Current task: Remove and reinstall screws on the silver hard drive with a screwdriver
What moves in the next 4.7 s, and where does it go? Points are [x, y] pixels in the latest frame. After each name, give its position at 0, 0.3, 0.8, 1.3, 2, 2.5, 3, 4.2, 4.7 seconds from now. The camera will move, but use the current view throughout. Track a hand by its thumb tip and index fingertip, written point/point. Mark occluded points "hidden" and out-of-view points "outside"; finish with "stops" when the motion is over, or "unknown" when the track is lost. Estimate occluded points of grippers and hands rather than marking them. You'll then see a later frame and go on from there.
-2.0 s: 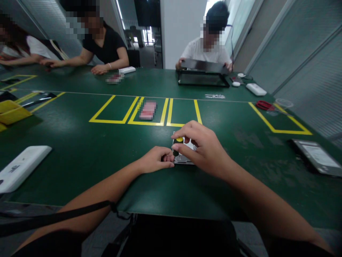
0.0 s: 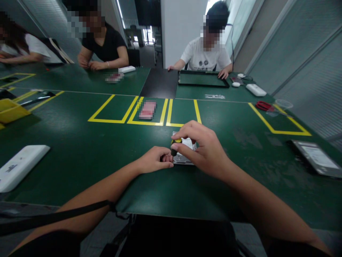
black and yellow screwdriver: [175, 147] [176, 147] [177, 147] [177, 147] [176, 146] [176, 146] [192, 139] [217, 143] [218, 142]
left hand: [174, 166]/[170, 163] [174, 166]/[169, 164] [175, 166]/[169, 164] [174, 166]/[169, 164] [174, 166]/[169, 164] [173, 166]/[168, 164] [173, 167]/[170, 163] [177, 165]/[183, 157] [189, 172]/[191, 162]
right hand: [174, 146]/[173, 141] [177, 145]/[175, 140] [179, 146]/[173, 142] [176, 147]/[173, 142] [175, 153]/[174, 147] [173, 152]/[176, 147] [186, 142]/[188, 137] [220, 148]/[212, 143] [221, 149]/[211, 143]

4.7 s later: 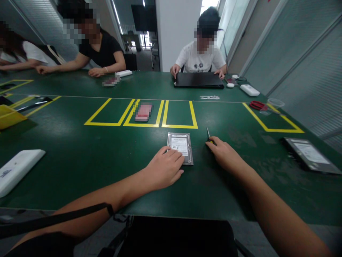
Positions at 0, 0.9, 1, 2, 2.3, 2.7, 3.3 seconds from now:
right hand: [215, 148]/[206, 143] [253, 148]/[255, 146] [262, 146]/[265, 148] [283, 143]/[286, 146] [282, 144]/[285, 147] [279, 147]/[281, 151] [287, 155]/[290, 159]

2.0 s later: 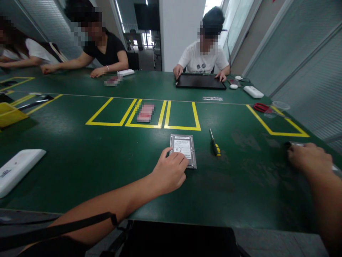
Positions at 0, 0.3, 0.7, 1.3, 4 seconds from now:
right hand: [289, 148]/[291, 151] [287, 149]/[290, 152] [285, 152]/[286, 156] [292, 160]/[296, 164] unknown

